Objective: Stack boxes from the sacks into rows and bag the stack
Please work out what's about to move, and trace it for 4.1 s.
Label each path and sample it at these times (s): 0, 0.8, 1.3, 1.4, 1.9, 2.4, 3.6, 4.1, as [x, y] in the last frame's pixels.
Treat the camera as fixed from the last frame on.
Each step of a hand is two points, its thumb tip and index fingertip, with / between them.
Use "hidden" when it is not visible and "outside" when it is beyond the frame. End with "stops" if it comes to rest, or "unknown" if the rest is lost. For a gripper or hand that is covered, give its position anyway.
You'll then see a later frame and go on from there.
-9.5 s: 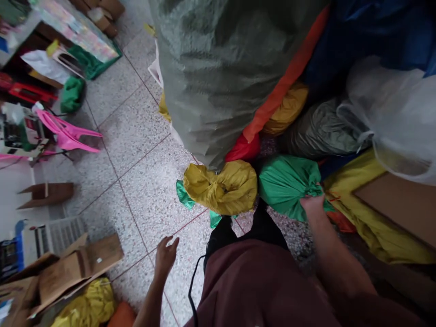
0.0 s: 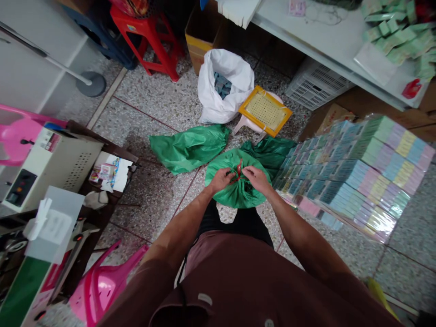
left hand: [237, 176]/[233, 178] [237, 174]/[231, 178] [238, 175]/[231, 179] [237, 176]/[229, 180] [237, 181]/[237, 179] [238, 179]/[233, 184] [241, 186]/[240, 183] [241, 186]/[240, 183]
right hand: [243, 171]/[242, 173] [241, 185]/[244, 191] [238, 190]/[242, 194] [240, 195]/[245, 199] [234, 168]/[239, 174] [238, 170]/[242, 176] [242, 183]/[243, 183] [243, 173]/[242, 179]

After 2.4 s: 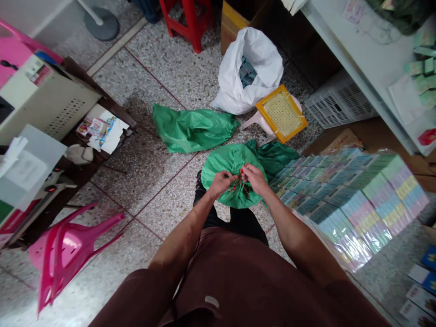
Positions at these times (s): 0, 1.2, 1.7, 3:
left hand: [239, 175]/[232, 179] [239, 184]/[239, 180] [239, 183]/[239, 180] [234, 190]/[238, 180]
right hand: [242, 167]/[243, 174] [241, 181]/[242, 181] [247, 171]/[243, 176] [241, 183]/[240, 184]

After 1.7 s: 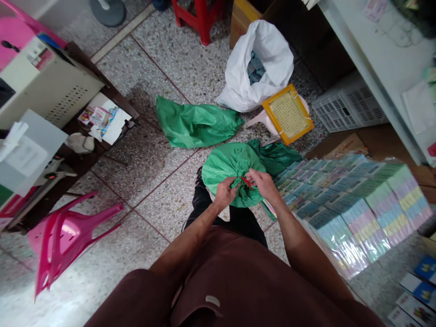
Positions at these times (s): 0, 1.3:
right hand: [250, 173]/[245, 177] [242, 183]/[242, 184]

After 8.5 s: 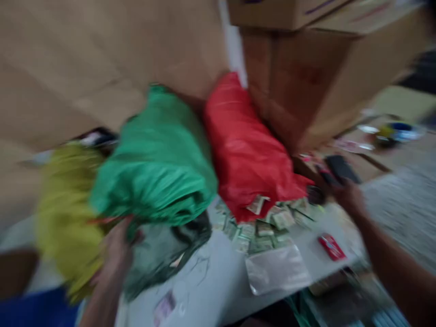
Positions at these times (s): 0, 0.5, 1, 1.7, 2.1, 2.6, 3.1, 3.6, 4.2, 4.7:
green woven sack tied with red string: hidden [167, 165] [142, 179] [139, 185] [134, 184] [137, 181] [135, 179] [134, 181] [139, 178] [143, 177]
black and red utility knife: [325, 173] [319, 200] [314, 226] [214, 233] [210, 231] [202, 237] [203, 240] [205, 243] [208, 242] [207, 248]

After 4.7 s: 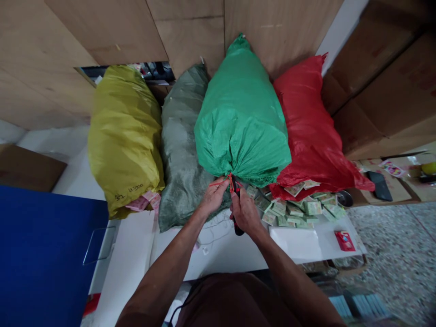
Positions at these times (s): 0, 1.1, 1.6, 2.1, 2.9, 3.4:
black and red utility knife: [236, 206] [242, 204] [242, 196] [237, 204] [237, 202] [234, 205]
right hand: [233, 191]/[231, 191] [240, 188]/[238, 196] [242, 191]/[237, 199] [241, 185]/[230, 194] [240, 184]/[229, 194] [236, 188]/[229, 196]

